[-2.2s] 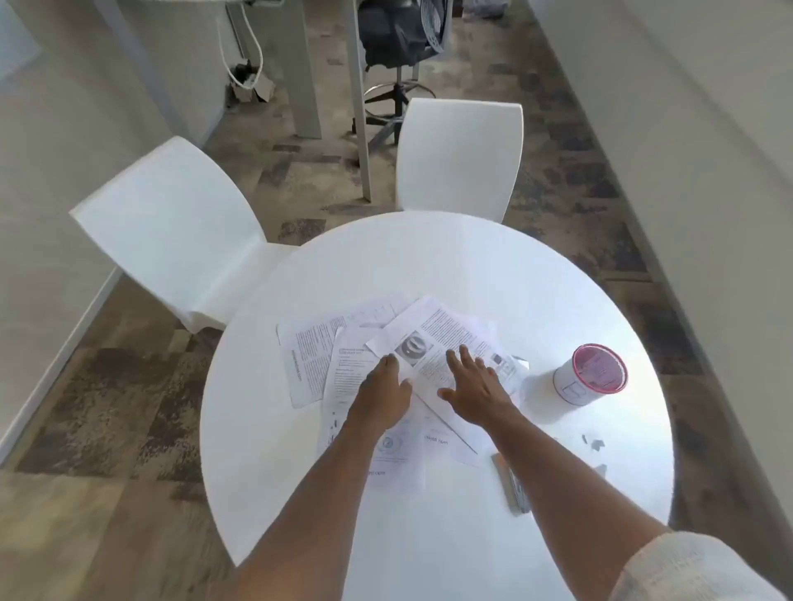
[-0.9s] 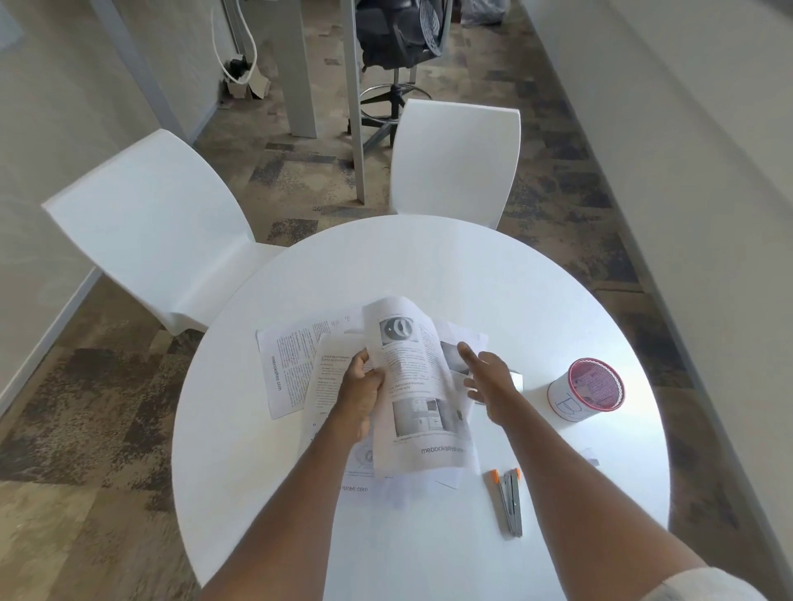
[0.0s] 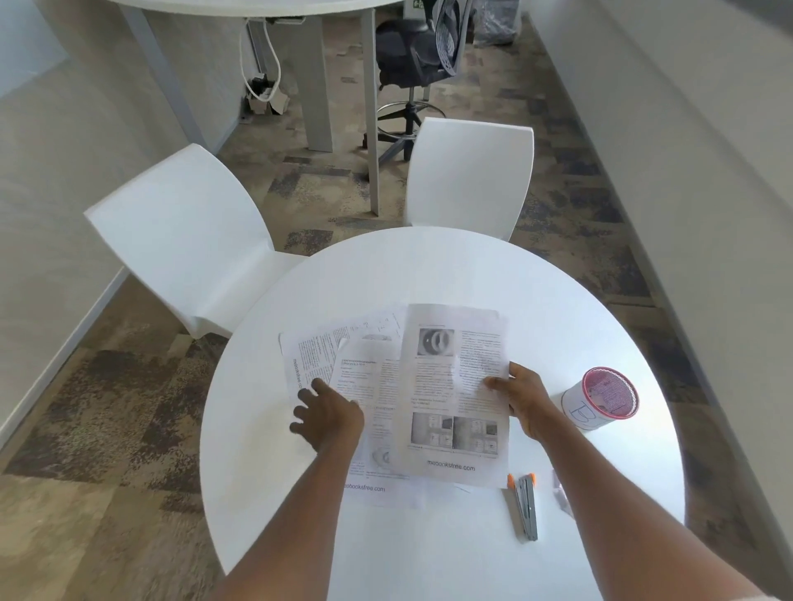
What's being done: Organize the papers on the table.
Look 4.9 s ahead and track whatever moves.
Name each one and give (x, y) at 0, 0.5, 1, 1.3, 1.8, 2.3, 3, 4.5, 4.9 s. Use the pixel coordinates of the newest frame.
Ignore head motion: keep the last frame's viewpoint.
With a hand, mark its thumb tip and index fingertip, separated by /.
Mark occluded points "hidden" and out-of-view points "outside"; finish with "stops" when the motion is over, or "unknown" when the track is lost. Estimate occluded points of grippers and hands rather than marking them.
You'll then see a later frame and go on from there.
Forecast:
printed sheet with eye photo and two equipment photos: (454, 394) (461, 408) (436, 406) (430, 411) (446, 384) (463, 379) (484, 375) (410, 381) (427, 355)
printed sheet with text columns: (369, 409) (372, 412) (367, 388) (373, 378) hidden hidden hidden hidden hidden
printed sheet with text and round diagram: (325, 347) (325, 347) (325, 347) (325, 347) (325, 347) (325, 347) (358, 346) hidden hidden
left hand: (352, 405)/(320, 393) (345, 428)/(324, 420) (365, 399)/(371, 379) (392, 395)/(388, 384) (414, 376)/(413, 356) (422, 376)/(418, 358) (355, 350)/(342, 317) (382, 359)/(388, 352) (396, 340)/(400, 327)
right hand: (487, 387)/(484, 375) (496, 396)/(493, 388) (473, 398)/(470, 391) (464, 397)/(461, 389) (479, 370)/(458, 373) (486, 378)/(487, 366) (511, 374)/(512, 364) (443, 364)/(443, 356) (456, 355)/(441, 353)

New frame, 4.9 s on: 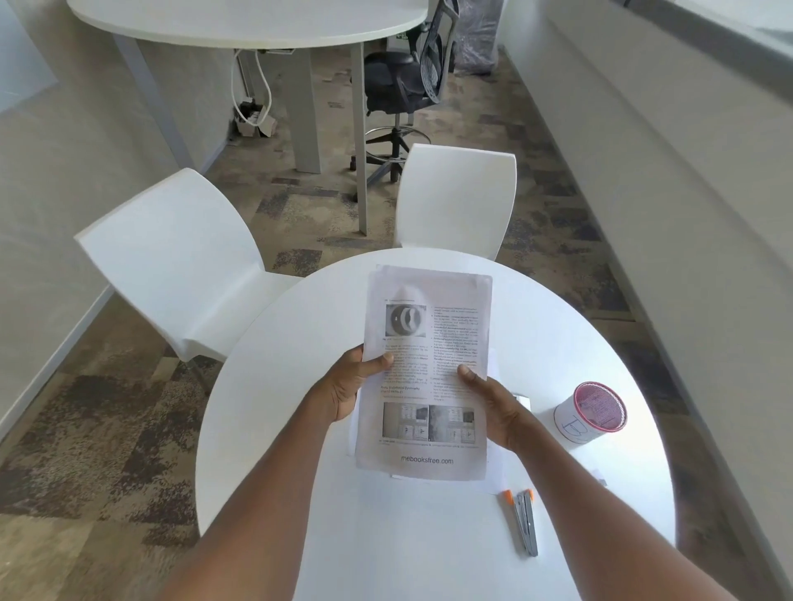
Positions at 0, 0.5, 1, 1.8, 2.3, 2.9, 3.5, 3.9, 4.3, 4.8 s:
printed sheet with eye photo and two equipment photos: (426, 374) (496, 368) (526, 377) (501, 393) (494, 395) (468, 393) (441, 386) (434, 379) (440, 366) (435, 353)
printed sheet with dark photos at top: (406, 436) (414, 426) (434, 417) (416, 414) (408, 411) (394, 400) hidden hidden hidden (435, 275)
left hand: (396, 360)/(400, 347) (413, 346)/(420, 361) (412, 416)/(393, 392) (395, 413)/(375, 396) (383, 418)/(373, 401) (405, 393)/(412, 382) (414, 380)/(412, 358) (412, 366)/(415, 346) (406, 362)/(403, 343) (400, 357)/(396, 345)
right hand: (455, 374)/(440, 372) (523, 374)/(522, 357) (554, 385)/(553, 368) (531, 397)/(529, 380) (525, 400)/(522, 382) (498, 399)/(495, 382) (472, 383)/(476, 376) (463, 377)/(445, 385) (467, 366)/(466, 352) (464, 365)/(468, 349)

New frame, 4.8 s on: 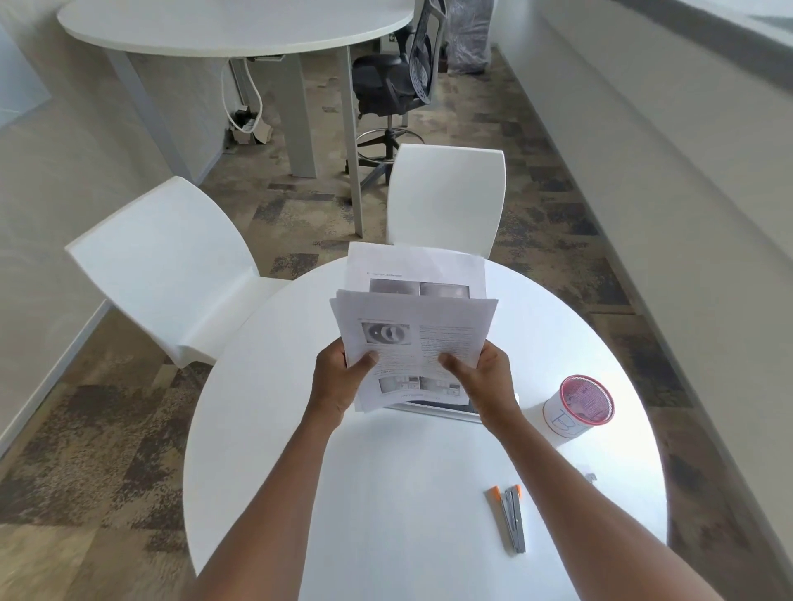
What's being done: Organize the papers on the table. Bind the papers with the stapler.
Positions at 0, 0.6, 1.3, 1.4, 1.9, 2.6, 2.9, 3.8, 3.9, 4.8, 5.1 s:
printed sheet with eye photo and two equipment photos: (413, 349) (406, 363) (405, 374) (403, 373) (398, 377) (370, 344) (388, 349) (398, 381) (395, 385) (395, 392) (394, 393)
left hand: (378, 355)/(373, 343) (371, 362)/(363, 355) (378, 387)/(369, 371) (372, 384)/(365, 371) (370, 394)/(362, 377) (358, 380)/(354, 370) (360, 387)/(350, 373) (345, 401)/(336, 391) (346, 408)/(336, 398) (346, 428)/(338, 419) (345, 428)/(338, 424)
right hand: (442, 361)/(446, 345) (435, 379)/(437, 367) (433, 398)/(433, 385) (436, 396)/(435, 383) (432, 406)/(429, 397) (421, 413)/(423, 396) (438, 387)/(443, 368) (459, 409)/(458, 402) (455, 413)/(454, 406) (446, 432)/(448, 433) (447, 433)/(448, 431)

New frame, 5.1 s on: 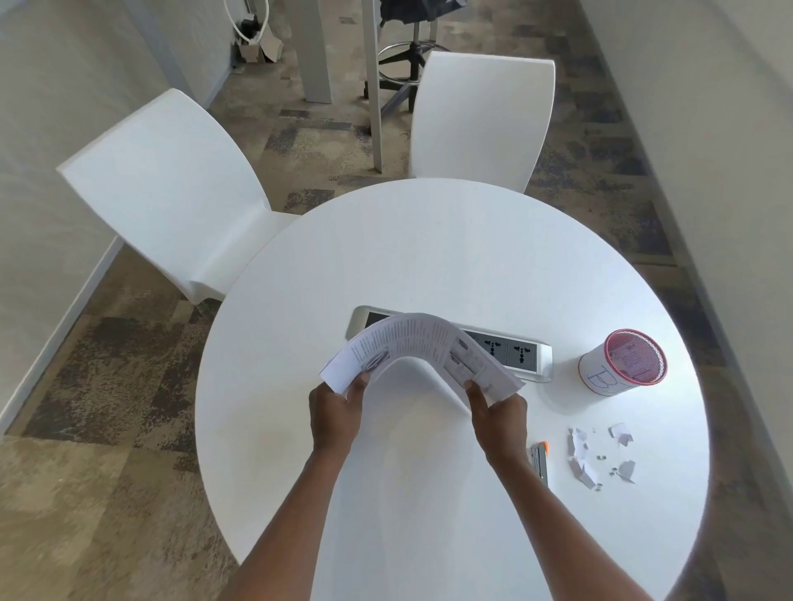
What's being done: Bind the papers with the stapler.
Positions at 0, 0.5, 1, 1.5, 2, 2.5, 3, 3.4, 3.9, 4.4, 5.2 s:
printed sheet with eye photo and two equipment photos: (416, 340) (422, 342) (427, 308) (464, 332) (505, 326) (531, 309) (533, 315) (525, 319) (503, 336) (503, 336) (512, 345)
gray stapler with orange tips: (540, 462) (540, 462) (540, 462) (540, 462) (540, 462) (540, 462) (517, 436) (429, 387) (394, 314) (386, 296) (401, 301)
left hand: (361, 375)/(354, 370) (359, 372)/(354, 368) (351, 303)/(346, 298) (390, 296)/(386, 286) (419, 220)/(413, 204) (539, 467)/(499, 462) (510, 477)/(489, 447) (422, 391)/(407, 387) (389, 284)/(405, 304) (387, 266)/(400, 290) (411, 269)/(414, 287)
right hand: (474, 385)/(474, 383) (480, 388)/(484, 389) (508, 326)/(513, 296) (473, 303)/(477, 291) (524, 291)/(524, 286) (558, 283)/(559, 278) (560, 289)/(562, 282) (549, 294)/(550, 288) (525, 306)/(521, 298) stops

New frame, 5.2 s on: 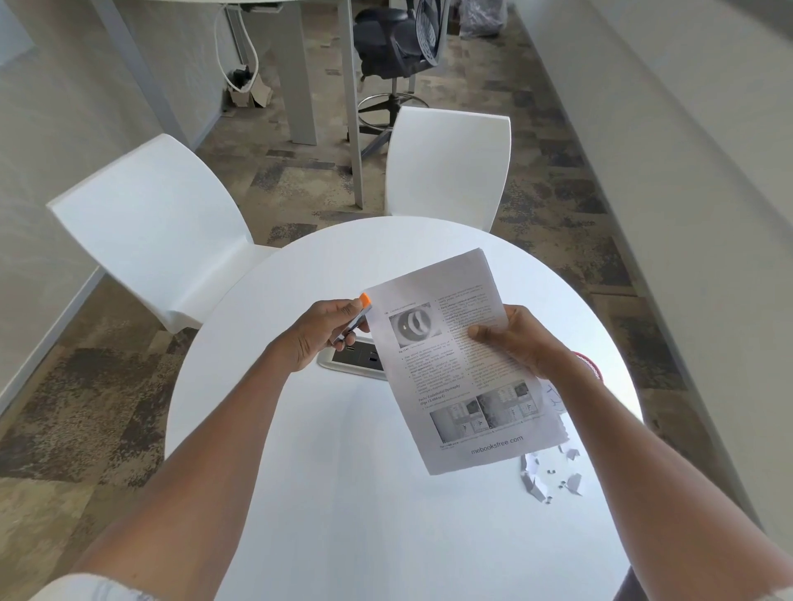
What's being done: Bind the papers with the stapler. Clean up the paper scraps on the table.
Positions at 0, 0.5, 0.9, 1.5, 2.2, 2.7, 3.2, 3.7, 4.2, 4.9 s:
printed sheet with eye photo and two equipment photos: (460, 364) (463, 363) (464, 360) (470, 362) (488, 340) (482, 331) (477, 336) (457, 326) (440, 306) (412, 216)
gray stapler with orange tips: (351, 323) (354, 316) (358, 314) (365, 317) (409, 398) (446, 446) (463, 463) stops
left hand: (366, 297)/(373, 313) (372, 299)/(373, 317) (374, 300)/(373, 316) (379, 308)/(379, 319) (421, 393)/(403, 402) (455, 447)/(437, 443) (471, 467)/(438, 447) (373, 278)/(391, 289) (398, 278)/(386, 296) (424, 268)/(416, 246)
right hand: (468, 334)/(467, 327) (472, 333)/(471, 325) (474, 333)/(473, 326) (479, 334)/(478, 328) (506, 316)/(508, 311) (502, 308)/(505, 302) (497, 312)/(498, 306) (482, 301)/(477, 296) (466, 287)/(469, 282) (421, 220)/(421, 219)

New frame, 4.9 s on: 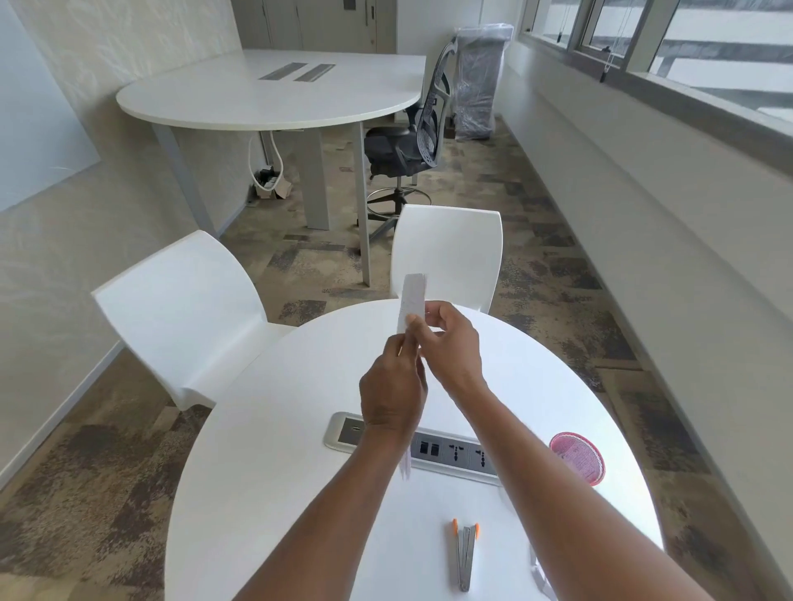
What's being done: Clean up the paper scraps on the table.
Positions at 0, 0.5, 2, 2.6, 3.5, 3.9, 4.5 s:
printed sheet with eye photo and two equipment photos: (411, 312) (411, 368) (431, 393) (435, 398) (395, 364) (383, 415) (378, 448)
left hand: (422, 357)/(415, 336) (413, 295)/(397, 259) (419, 320)/(417, 331) (394, 336)/(386, 332) (346, 363)/(350, 373) (340, 411)/(340, 422) (340, 441)/(337, 435)
right hand: (419, 316)/(419, 315) (431, 316)/(423, 324) (425, 333)/(428, 343) (435, 337)/(439, 346) (430, 364)/(457, 357) (427, 428)/(432, 430) (428, 460)/(429, 461)

